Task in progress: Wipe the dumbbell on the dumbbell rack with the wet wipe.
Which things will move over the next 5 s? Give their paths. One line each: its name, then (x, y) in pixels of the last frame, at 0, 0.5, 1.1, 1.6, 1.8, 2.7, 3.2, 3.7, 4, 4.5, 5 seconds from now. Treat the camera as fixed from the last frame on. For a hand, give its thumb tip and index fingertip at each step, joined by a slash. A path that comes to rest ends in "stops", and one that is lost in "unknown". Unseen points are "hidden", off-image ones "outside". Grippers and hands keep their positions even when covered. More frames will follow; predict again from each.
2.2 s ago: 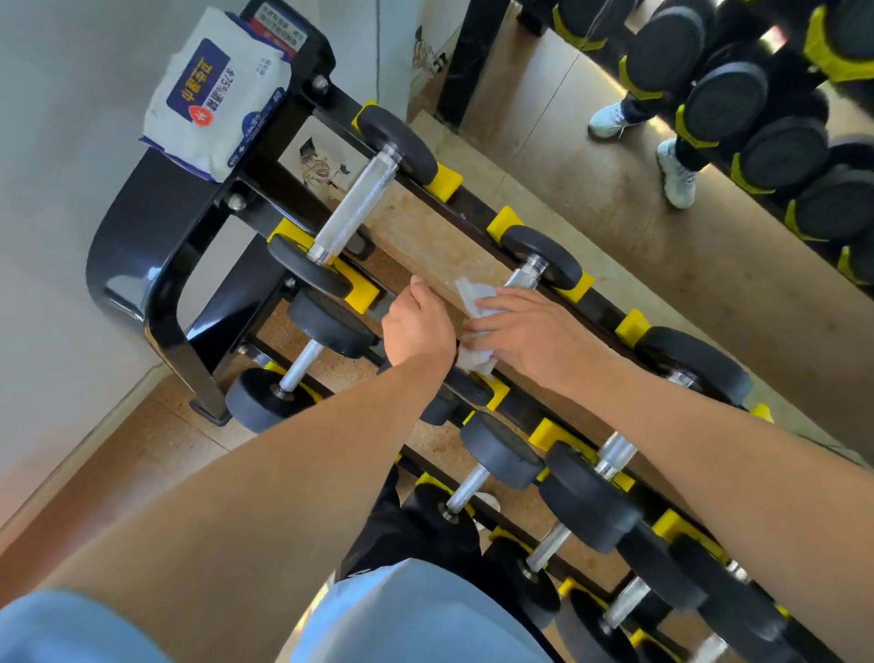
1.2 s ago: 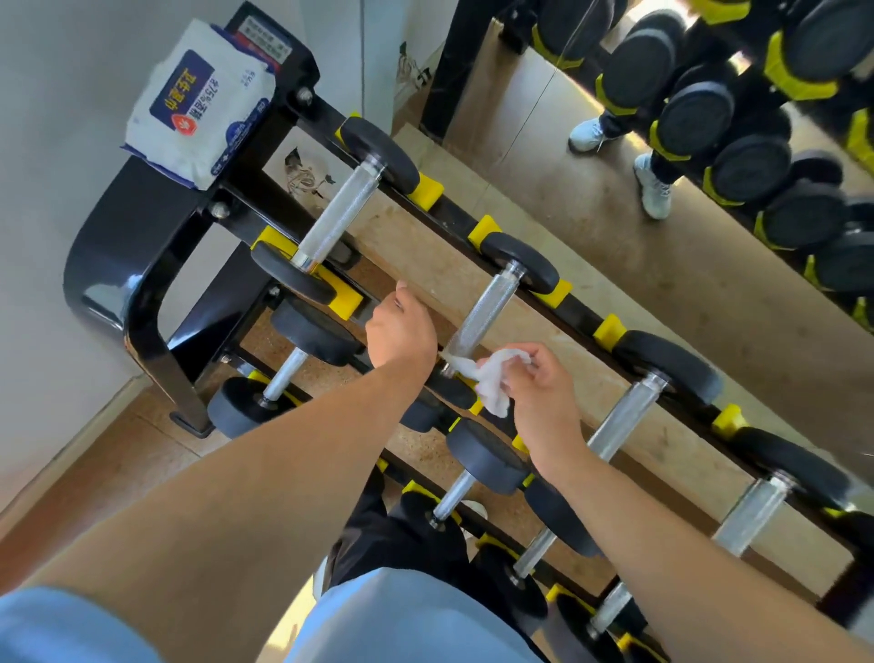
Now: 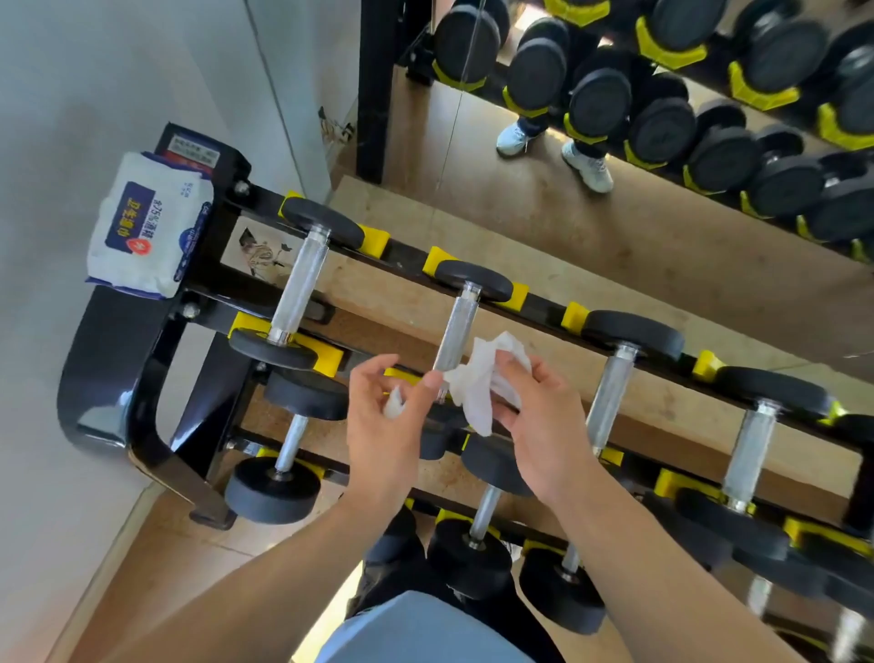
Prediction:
white wet wipe: (483, 377) (533, 420) (637, 497) (617, 405) (754, 309) (632, 391) (584, 369) (621, 458) (644, 444) (632, 345) (601, 455)
small crumpled white wipe wad: (393, 402) hidden hidden (536, 458) (544, 415) hidden hidden hidden hidden (551, 406) (558, 408)
left hand: (440, 370)/(413, 364) (485, 404)/(493, 425) (642, 485)/(632, 482) (564, 436)/(545, 444) (566, 396)/(556, 412) (566, 384)/(573, 411) (515, 401)/(538, 412) (520, 397)/(539, 409) (523, 397)/(545, 413) (521, 395)/(530, 393) (526, 392)/(553, 408)
right hand: (499, 356)/(491, 355) (569, 381)/(551, 401) (656, 455)/(595, 452) (638, 371)/(623, 368) (773, 310)/(754, 313) (642, 381)/(626, 391) (622, 402)/(594, 376) (638, 459)/(612, 463) (659, 434)/(641, 440) (654, 364)/(632, 346) (610, 468)/(589, 454)

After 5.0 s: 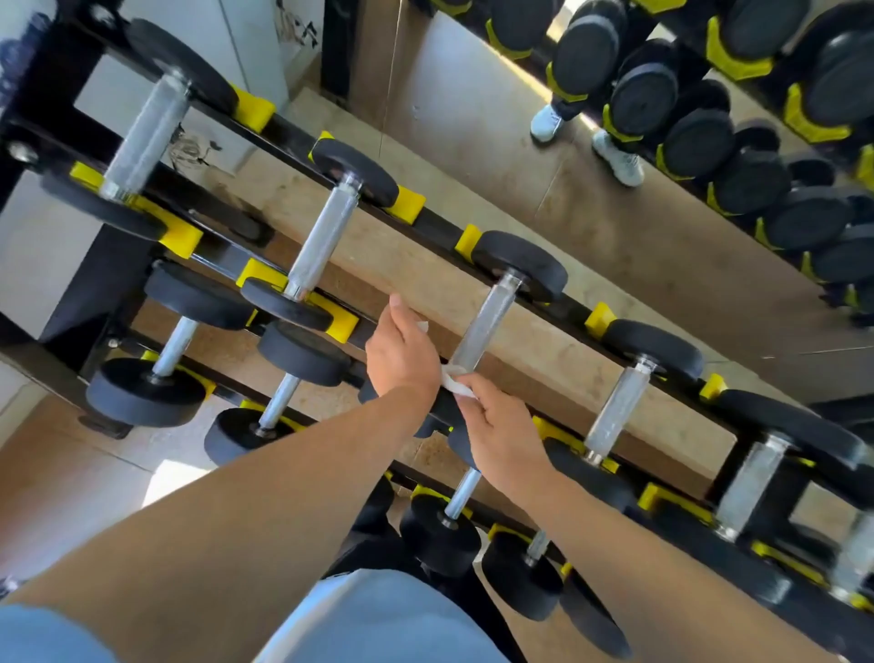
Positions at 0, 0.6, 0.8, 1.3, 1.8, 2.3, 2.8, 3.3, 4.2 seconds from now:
white wet wipe: (457, 381) (472, 295) (487, 300) (528, 295) (452, 339) (495, 371) (481, 265) (455, 340) (544, 293)
left hand: (388, 302)/(421, 328) (397, 294)/(418, 309) (397, 296)/(423, 319) (397, 294)/(415, 307) (396, 303)/(420, 315) (394, 311)/(420, 325) (396, 310)/(421, 326) stops
right hand: (461, 394)/(447, 380) (503, 320)/(476, 294) (494, 341)/(482, 299) (531, 298)/(518, 296) (459, 369)/(445, 350) (506, 376)/(491, 391) (509, 300)/(498, 274) (462, 377)/(442, 348) (552, 309)/(548, 286)

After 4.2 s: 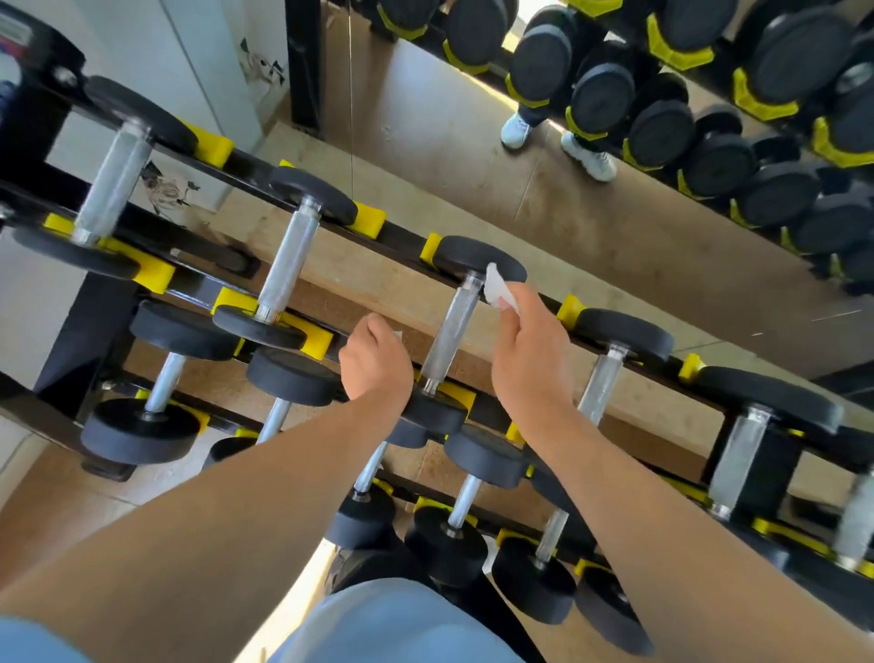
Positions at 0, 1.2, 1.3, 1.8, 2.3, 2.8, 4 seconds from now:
white wet wipe: (498, 288) (459, 327) (446, 348) (486, 411) (659, 463) (710, 503) (666, 415)
left hand: (366, 324)/(393, 340) (367, 321)/(396, 335) (366, 321)/(396, 336) (365, 321)/(391, 337) (643, 420)/(638, 439) (696, 464)/(692, 475) (632, 416)/(630, 419)
right hand: (508, 303)/(502, 282) (465, 331)/(465, 308) (445, 377)/(441, 337) (497, 394)/(486, 391) (680, 434)/(662, 432) (713, 477)/(707, 473) (683, 404)/(645, 389)

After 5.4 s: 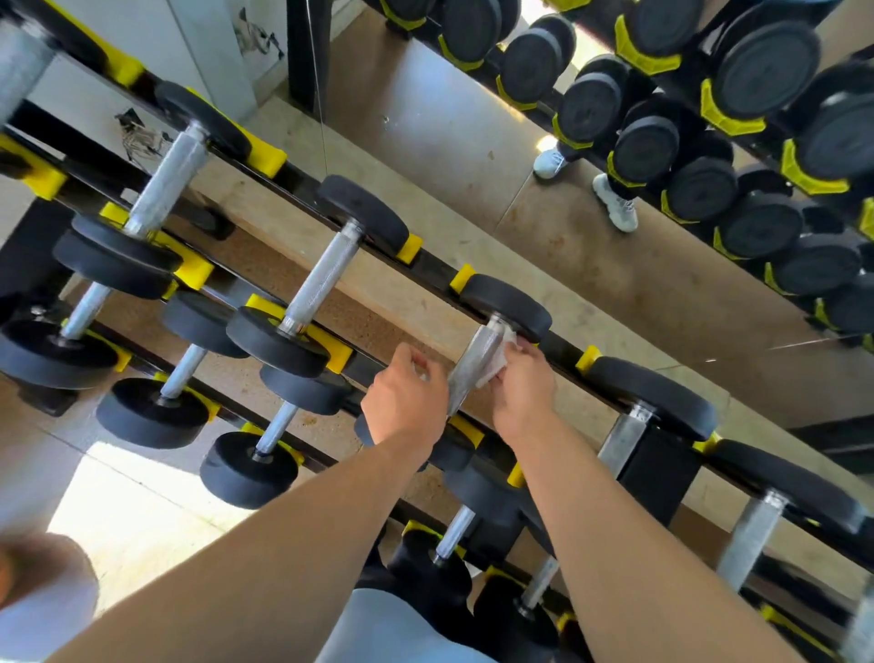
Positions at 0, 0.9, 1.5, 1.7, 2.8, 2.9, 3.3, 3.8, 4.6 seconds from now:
white wet wipe: (494, 354) (494, 359) (455, 354) (433, 391) (456, 344) (454, 348) (451, 342) (448, 334) (460, 421)
left hand: (425, 359)/(423, 368) (397, 355)/(403, 354) (369, 366)/(386, 360) (368, 367)/(387, 362) (371, 364)/(390, 363) (370, 365)/(390, 364) (364, 369)/(385, 366) (368, 365)/(390, 362) (363, 370)/(386, 365)
right hand: (504, 346)/(500, 336) (507, 345)/(503, 332) (476, 373)/(445, 345) (448, 409)/(432, 396) (470, 376)/(450, 363) (464, 378)/(447, 364) (432, 399)/(421, 393) (462, 338)/(442, 315) (463, 414)/(452, 407)

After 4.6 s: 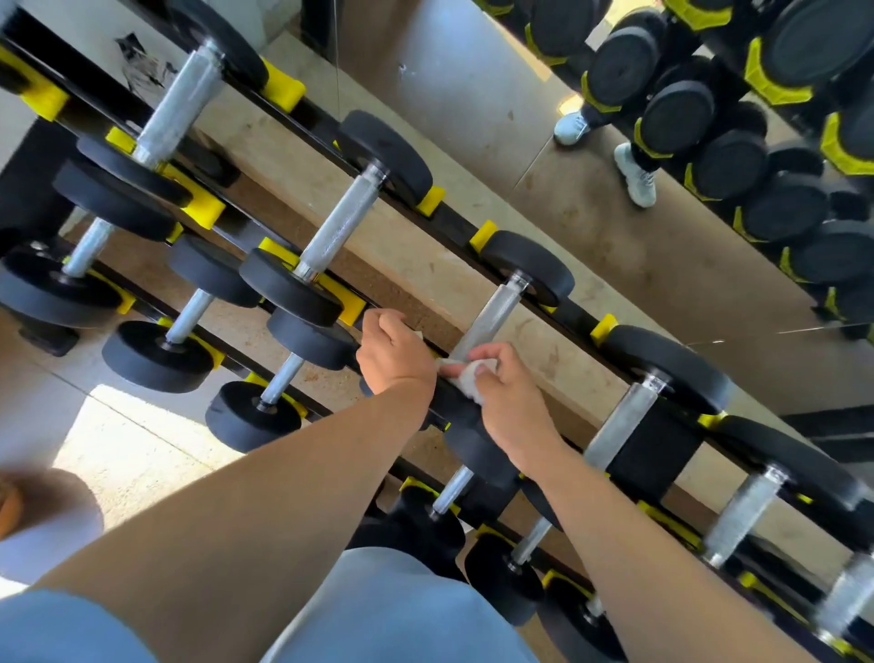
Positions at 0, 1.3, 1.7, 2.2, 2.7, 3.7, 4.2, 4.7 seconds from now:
white wet wipe: (474, 379) (486, 364) (540, 343) (478, 378) (469, 369) (499, 420) (565, 484) (716, 603)
small crumpled white wipe wad: (418, 335) hidden hidden hidden hidden hidden hidden (659, 616)
left hand: (378, 323)/(401, 320) (386, 321)/(405, 321) (385, 319)/(407, 322) (385, 315)/(410, 318) (385, 317)/(408, 321) (462, 390)/(491, 387) (559, 448)/(587, 455) (737, 652)/(698, 591)
right hand: (477, 372)/(467, 365) (496, 373)/(509, 341) (563, 351)/(561, 336) (493, 381)/(481, 382) (483, 378)/(471, 377) (543, 423)/(535, 411) (597, 484)/(582, 466) (727, 556)/(703, 549)

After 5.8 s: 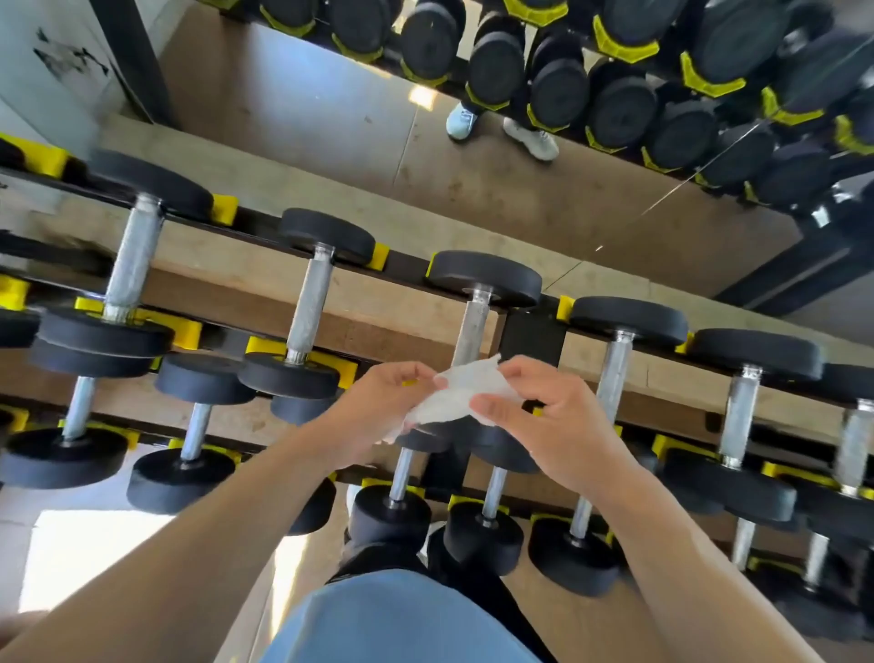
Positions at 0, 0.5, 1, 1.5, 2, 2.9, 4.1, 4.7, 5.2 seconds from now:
white wet wipe: (462, 394) (471, 392) (481, 344) (477, 311) (476, 311) (468, 320) (454, 362) (514, 371) (481, 383)
small crumpled white wipe wad: (393, 432) (403, 383) (418, 323) (416, 339) (413, 353) hidden hidden hidden hidden
left hand: (445, 379)/(448, 397) (453, 362)/(457, 365) (443, 305)/(450, 316) (460, 285)/(453, 290) (426, 331)/(431, 348) (432, 328)/(435, 357) (385, 344)/(410, 349) (390, 341)/(415, 352) (390, 342)/(415, 355)
right hand: (477, 400)/(466, 401) (487, 361)/(474, 360) (508, 331)/(516, 330) (469, 313)/(470, 318) (498, 301)/(486, 308) (460, 296)/(472, 303) (458, 385)/(432, 364) (522, 365)/(514, 377) (486, 365)/(465, 368)

